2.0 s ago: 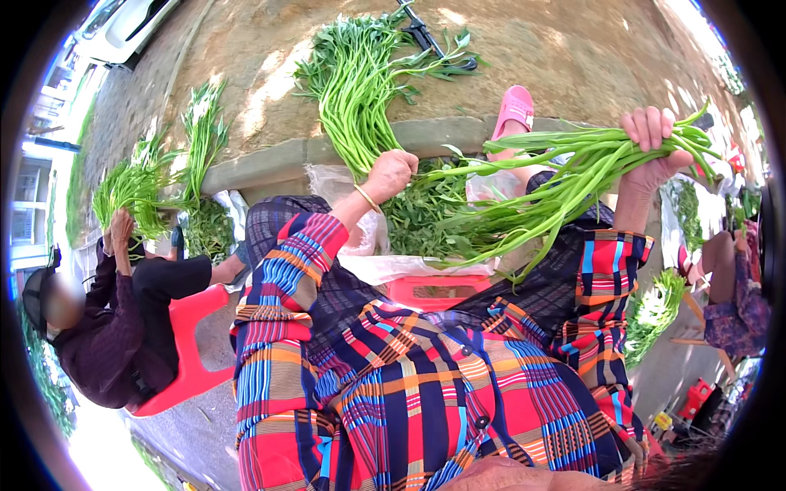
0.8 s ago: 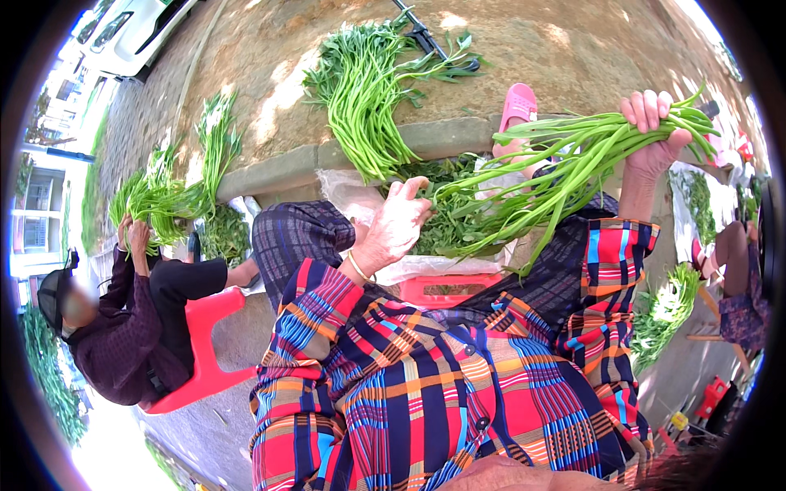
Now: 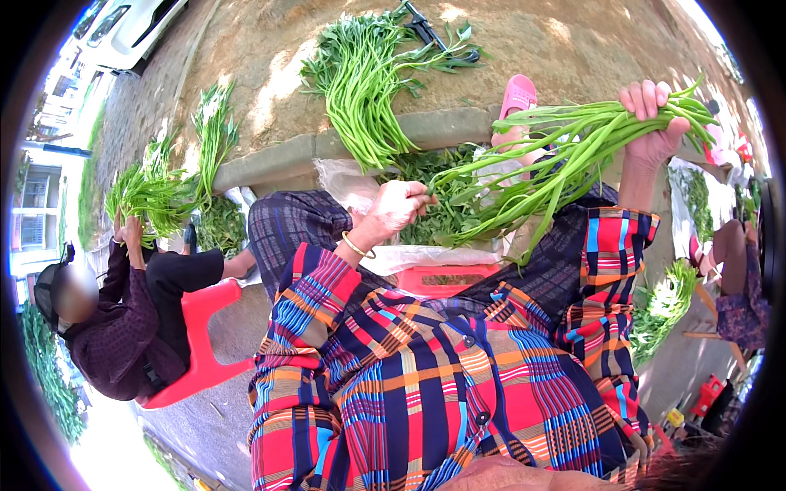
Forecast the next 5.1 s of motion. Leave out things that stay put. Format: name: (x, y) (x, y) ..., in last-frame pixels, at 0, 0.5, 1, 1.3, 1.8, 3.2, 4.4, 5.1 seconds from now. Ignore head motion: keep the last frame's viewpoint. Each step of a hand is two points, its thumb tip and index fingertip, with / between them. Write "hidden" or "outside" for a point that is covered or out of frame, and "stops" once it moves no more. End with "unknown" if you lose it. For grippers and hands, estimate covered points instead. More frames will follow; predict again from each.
bunch of green water spinach stems: (594, 135) (595, 136) (594, 136) (594, 135) (594, 133) (577, 137) (583, 139) (584, 138)
left hand: (428, 200)/(434, 205) (425, 186)/(429, 193) (409, 172)/(420, 176) (406, 181)/(419, 185) (419, 190)/(427, 195) (410, 170)/(412, 183) (405, 211)/(393, 201) (410, 185)/(417, 187)
right hand: (691, 133)/(663, 104) (691, 132)/(663, 103) (691, 133)/(661, 102) (691, 130)/(660, 100) (689, 128)/(657, 98) (679, 127)/(642, 100) (688, 136)/(654, 104) (688, 135)/(655, 104)

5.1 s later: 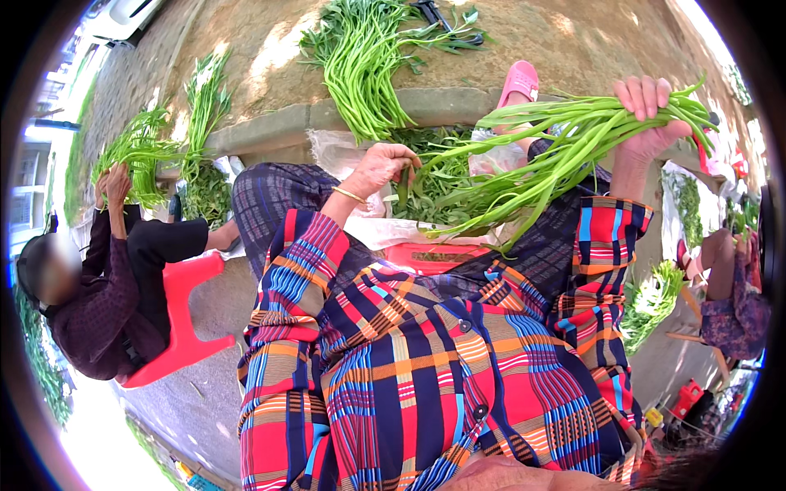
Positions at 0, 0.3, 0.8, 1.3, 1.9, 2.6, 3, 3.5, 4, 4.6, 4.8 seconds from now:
bunch of green water spinach stems: (592, 130) (591, 130) (590, 128) (574, 126) (561, 122) (563, 122) (565, 122) (564, 118) (564, 119) (559, 116) (555, 115)
left hand: (410, 163)/(418, 166) (409, 164)/(416, 168) (406, 166)/(407, 170) (451, 141)/(452, 111) (429, 125)/(438, 121) (400, 134)/(418, 129) (416, 165)/(439, 164) (457, 145)/(457, 136) (439, 127)/(442, 120) (425, 119)/(428, 118) (419, 112)/(422, 115)
right hand: (694, 140)/(664, 106) (693, 141)/(664, 107) (691, 140)/(661, 105) (678, 124)/(642, 94) (661, 111)/(621, 86) unknown

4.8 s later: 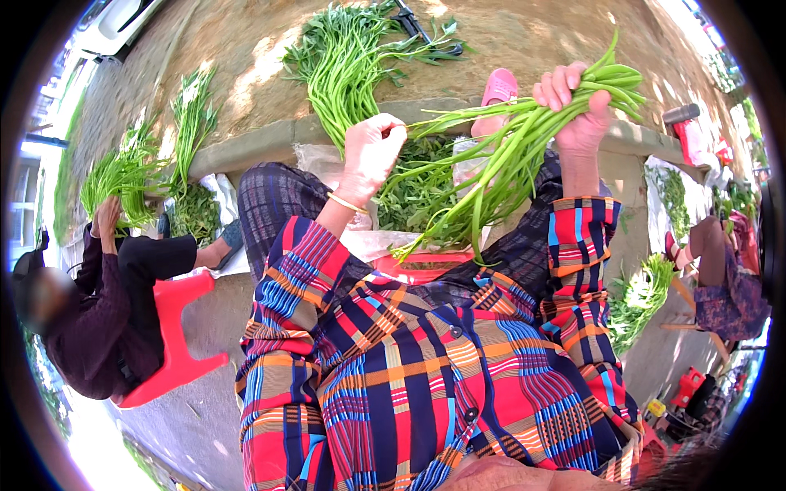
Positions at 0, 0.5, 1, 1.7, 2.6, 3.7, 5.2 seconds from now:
bunch of green water spinach stems: (531, 126) (536, 127) (509, 122) (501, 124) (478, 125) (535, 97) (536, 89)
left hand: (402, 129)/(405, 132) (391, 176)/(403, 179) (506, 177)/(481, 95) (495, 163)/(503, 140) (483, 147)/(497, 132) (480, 149)/(486, 145) (508, 141)/(503, 133)
right hand: (613, 103)/(574, 86) (588, 72)/(574, 76) (517, 67)/(522, 72) (515, 75)/(502, 70) (527, 55)/(472, 52) (580, 41)/(574, 47) (571, 49)/(568, 59)

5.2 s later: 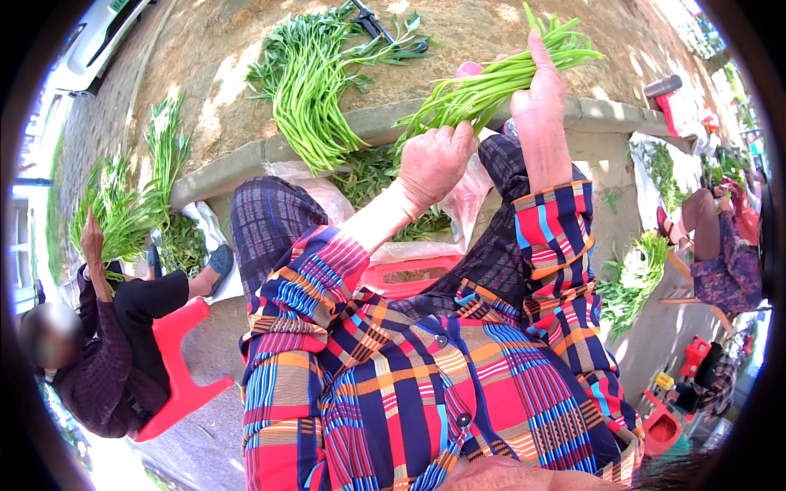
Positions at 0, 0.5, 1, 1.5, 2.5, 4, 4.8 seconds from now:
left hand: (471, 142)/(465, 134) (463, 144)/(454, 132) (450, 152)/(447, 142) (454, 153)/(453, 129) (435, 166)/(452, 158) (447, 161)/(457, 160) (453, 162)/(466, 160)
right hand: (532, 34)/(530, 44) (536, 39)/(530, 46) (541, 43)/(534, 50) (541, 42)/(535, 48) (548, 44)/(553, 52) (540, 45)/(535, 50) (532, 44)/(527, 49)

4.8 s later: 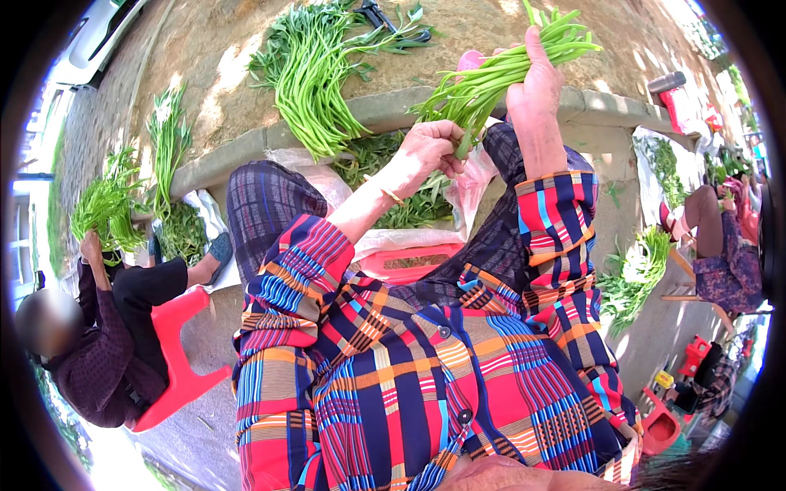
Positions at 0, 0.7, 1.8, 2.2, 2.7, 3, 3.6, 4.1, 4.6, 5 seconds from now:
bunch of green water spinach stems: (497, 74) (496, 73) (494, 73) (490, 72) (494, 71) (491, 71) (488, 71) (492, 70) (476, 78) (484, 84)
left hand: (455, 148)/(468, 147) (454, 141)/(471, 142) (459, 131)/(473, 136) (452, 132)/(466, 130) (462, 127)/(482, 121) (461, 123)/(476, 125) (453, 126)/(468, 127) (467, 115)/(477, 126) (444, 117)/(455, 124) (462, 184)/(469, 177)
right hand: (535, 31)/(530, 37) (524, 32)/(528, 35) (520, 31)/(519, 36) (510, 32)/(513, 35) (512, 31)/(517, 35) (509, 32)/(512, 35) (501, 34)/(509, 36) (505, 32)/(509, 35) (492, 38)/(498, 43) (530, 39)/(526, 45)

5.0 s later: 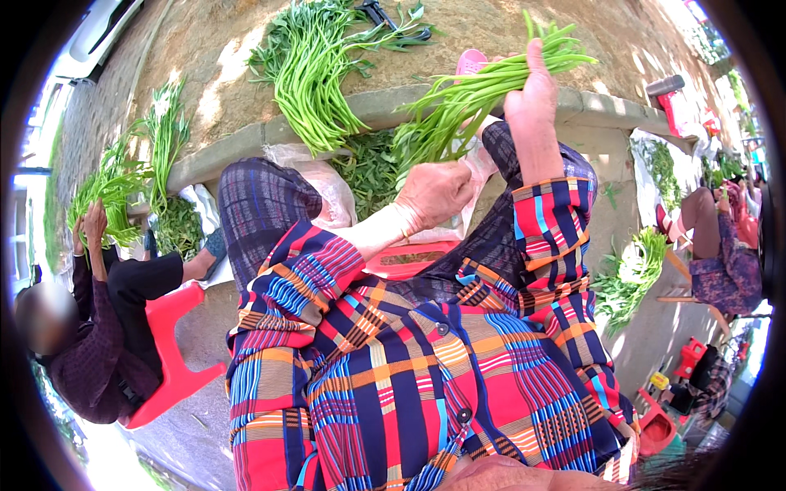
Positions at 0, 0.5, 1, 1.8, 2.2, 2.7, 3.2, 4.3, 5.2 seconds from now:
bunch of green water spinach stems: (485, 86) (492, 80) (464, 82) (467, 87) (492, 82) (499, 66) (504, 79) stops
left hand: (461, 185)/(468, 179) (469, 127)/(477, 83) (472, 105)/(460, 74) (487, 115)/(482, 94) (431, 106)/(428, 97) (450, 148)/(457, 148) (463, 173)/(474, 175) (449, 187)/(461, 191) (449, 168)/(466, 165)
right hand: (532, 42)/(528, 48) (523, 40)/(523, 47) (469, 49)/(472, 43) (512, 31)/(488, 31) (554, 7)/(540, 18) (557, 0)/(545, 11) (564, 10)/(552, 19) (560, 10)/(560, 25) (564, 12)/(561, 24)

